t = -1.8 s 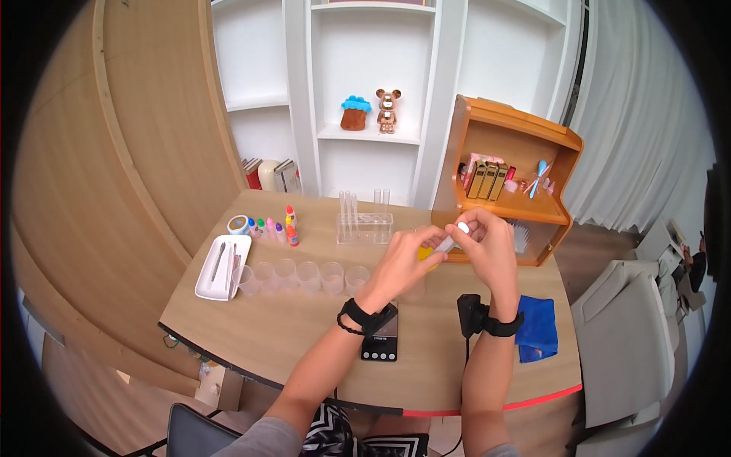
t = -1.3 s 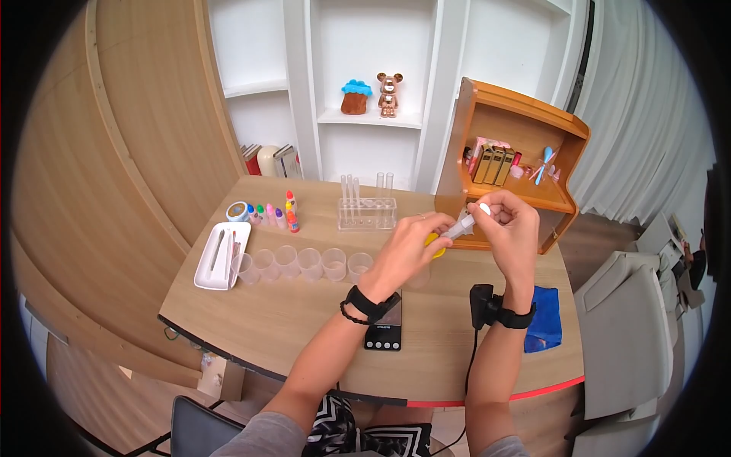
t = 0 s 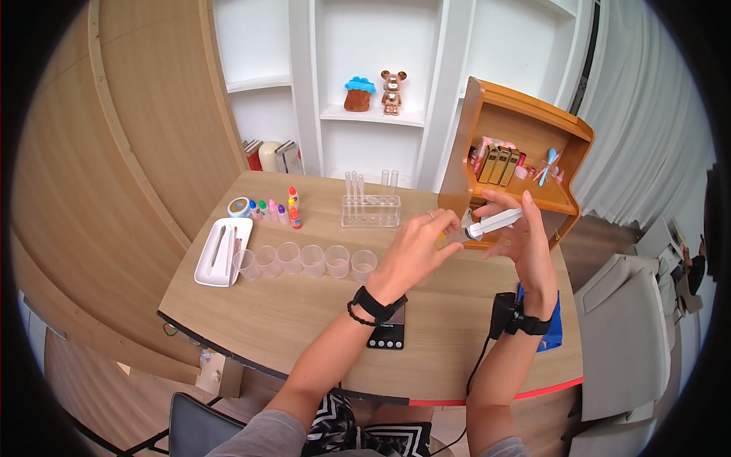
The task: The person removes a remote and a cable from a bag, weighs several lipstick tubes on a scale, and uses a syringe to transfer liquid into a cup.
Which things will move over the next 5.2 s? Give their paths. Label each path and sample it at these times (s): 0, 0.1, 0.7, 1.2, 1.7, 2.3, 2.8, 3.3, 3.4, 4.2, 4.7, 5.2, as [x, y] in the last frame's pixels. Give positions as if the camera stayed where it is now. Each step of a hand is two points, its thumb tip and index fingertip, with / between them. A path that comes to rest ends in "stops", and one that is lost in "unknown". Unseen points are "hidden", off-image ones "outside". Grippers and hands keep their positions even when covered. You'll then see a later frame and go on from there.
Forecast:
clear plastic syringe with white plunger: [475, 230] [473, 229] [500, 235] [399, 235] [353, 246] [351, 249] [345, 251] [344, 251] [357, 243] [476, 221] [458, 229] [457, 231]
left hand: [458, 246]/[453, 229] [456, 243]/[450, 228] [423, 217]/[416, 204] [252, 218]/[261, 229] [264, 224]/[271, 234] [269, 227]/[276, 234] [270, 228]/[276, 234] [270, 229]/[276, 234] [271, 229]/[277, 234] [295, 233]/[296, 239] [438, 233]/[440, 215] [453, 242]/[452, 225]
right hand: [529, 190]/[487, 193] [526, 191]/[478, 199] [577, 222]/[503, 203] [497, 213]/[402, 203] [415, 211]/[353, 216] [392, 225]/[353, 219] [370, 240]/[352, 228] [370, 245]/[362, 235] [382, 240]/[375, 231] [496, 201]/[487, 196] [466, 216]/[476, 212] [463, 217]/[476, 218]

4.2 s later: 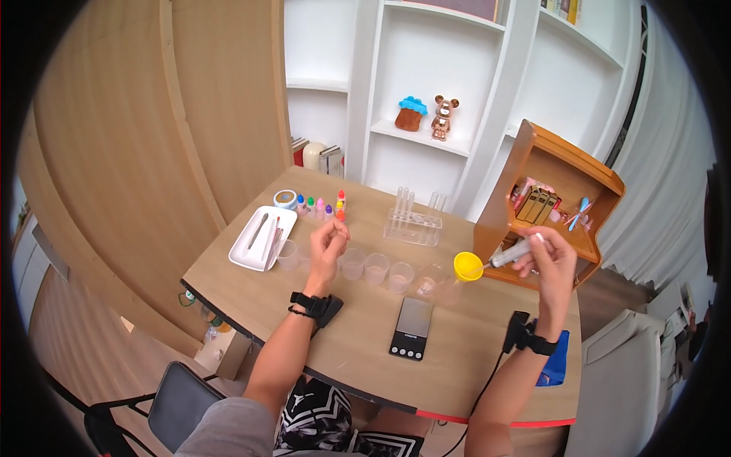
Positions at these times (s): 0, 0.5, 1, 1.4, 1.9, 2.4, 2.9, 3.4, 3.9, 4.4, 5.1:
clear plastic syringe with white plunger: [513, 251] [496, 256] [494, 258] [496, 255] [500, 256] [510, 260] [508, 260] [506, 259] [561, 266] [445, 233] [391, 246]
left hand: [346, 233]/[346, 239] [478, 257]/[482, 241] [489, 267]/[491, 252] [487, 266]/[487, 255] [486, 266]/[486, 257] [487, 270]/[489, 258] [487, 270]/[488, 260] [487, 269]/[491, 246] [463, 232]/[458, 219] [302, 209]/[307, 223] [301, 220]/[307, 231]
right hand: [534, 236]/[526, 231] [505, 246]/[514, 244] [503, 246]/[513, 249] [507, 244]/[516, 245] [522, 237]/[527, 239] [552, 232]/[554, 230] [560, 233]/[554, 235] [557, 229]/[513, 237] [626, 258]/[571, 237] [525, 225]/[460, 213] [450, 230]/[405, 227]

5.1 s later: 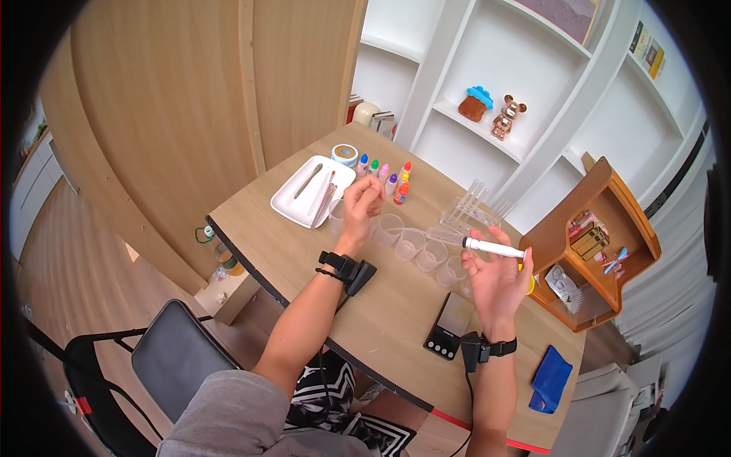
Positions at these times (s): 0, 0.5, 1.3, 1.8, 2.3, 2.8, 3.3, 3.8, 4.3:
clear plastic syringe with white plunger: [471, 242] [466, 243] [455, 244] [554, 253] [586, 287] [555, 280] [547, 278] [550, 277] [554, 281]
left hand: [377, 186]/[380, 199] [379, 188]/[382, 200] [380, 189]/[382, 201] [381, 192]/[384, 201] [406, 212]/[405, 221] [530, 282]/[534, 266] [536, 286]/[541, 274] stops
right hand: [533, 245]/[490, 228] [519, 244]/[488, 229] [489, 245]/[484, 234] [586, 270]/[583, 262] [610, 288]/[607, 279] [563, 277]/[569, 271] [557, 274]/[562, 275] [566, 271]/[570, 273] [580, 272]/[584, 273]

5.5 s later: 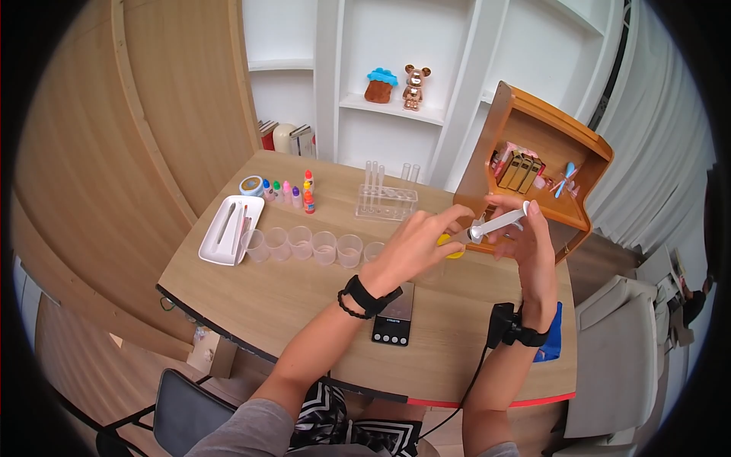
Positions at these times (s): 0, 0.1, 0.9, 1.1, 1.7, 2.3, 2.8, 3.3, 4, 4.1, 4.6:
clear plastic syringe with white plunger: [479, 232] [476, 231] [530, 217] [431, 208] [332, 220] [325, 226] [317, 230] [308, 233] [528, 205] [531, 217] [466, 237]
left hand: [461, 245]/[468, 216] [457, 245]/[464, 209] [349, 241]/[344, 256] [341, 270]/[330, 281] [336, 283]/[323, 288] [336, 279]/[323, 284] [336, 278]/[323, 282] [337, 279]/[323, 282] [337, 275]/[325, 280] [337, 272]/[326, 277] [347, 270]/[354, 275]
right hand: [534, 200]/[494, 204] [531, 199]/[485, 205] [618, 233]/[548, 181] [539, 212]/[458, 177] [383, 200]/[339, 195] [365, 207]/[340, 201] [346, 215]/[338, 202] [330, 225]/[331, 209] [571, 210]/[563, 193] [572, 215]/[564, 202] [483, 225]/[485, 216]

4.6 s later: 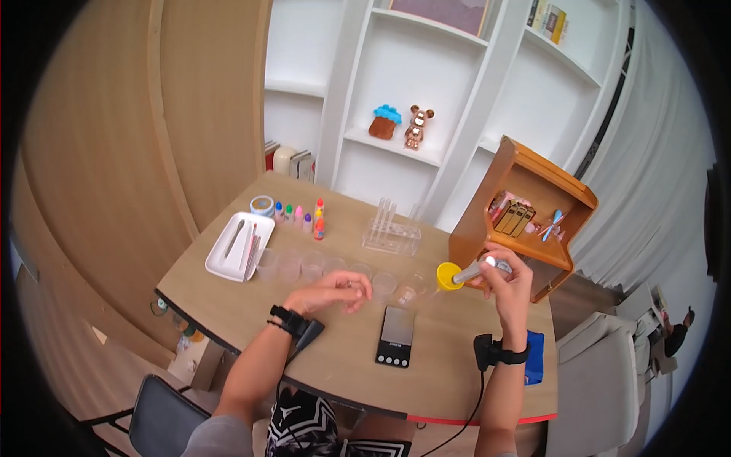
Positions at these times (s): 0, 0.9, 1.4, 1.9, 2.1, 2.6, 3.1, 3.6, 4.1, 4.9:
clear plastic syringe with white plunger: [471, 272] [475, 270] [476, 270] [477, 272] [479, 273] [482, 274] [487, 265] [481, 266] [512, 266] [498, 237]
left hand: [366, 295]/[369, 300] [472, 277]/[469, 265] [464, 279]/[465, 268] [464, 280]/[467, 268] [464, 281]/[466, 269] [465, 282]/[468, 269] [472, 276]/[472, 259] [463, 271]/[469, 251] [373, 238]/[366, 240] [336, 316]/[331, 321]
right hand: [486, 263]/[488, 256] [481, 267]/[486, 266] [487, 264]/[492, 264] [500, 259]/[504, 258] [507, 257]/[511, 257] [518, 257]/[522, 255] [536, 243]/[490, 248] [529, 245]/[485, 244] [569, 257]/[518, 240] [573, 248]/[522, 210]

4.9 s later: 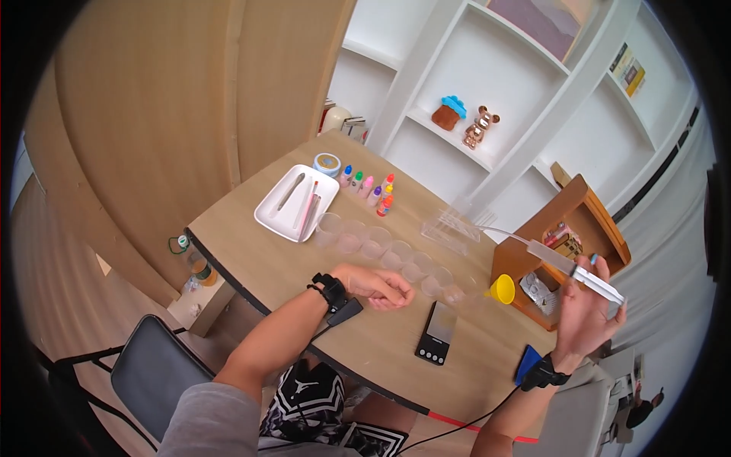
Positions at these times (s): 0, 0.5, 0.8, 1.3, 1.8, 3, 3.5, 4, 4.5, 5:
clear plastic syringe with white plunger: [574, 271] [425, 213] [414, 216] [405, 221] [401, 226] [590, 301] [551, 280] [536, 288] [533, 287] [530, 286]
left hand: [406, 305]/[394, 307] [403, 303]/[390, 301] [402, 302]/[392, 300] [401, 299]/[393, 297] [401, 297]/[392, 297] [403, 292]/[389, 293] stops
right hand: [626, 299]/[598, 255] [503, 212]/[445, 189] [479, 212]/[432, 193] [458, 217]/[430, 201] [440, 222]/[433, 205] [611, 300]/[612, 291] [564, 274]/[562, 269] [543, 282]/[548, 278] stops

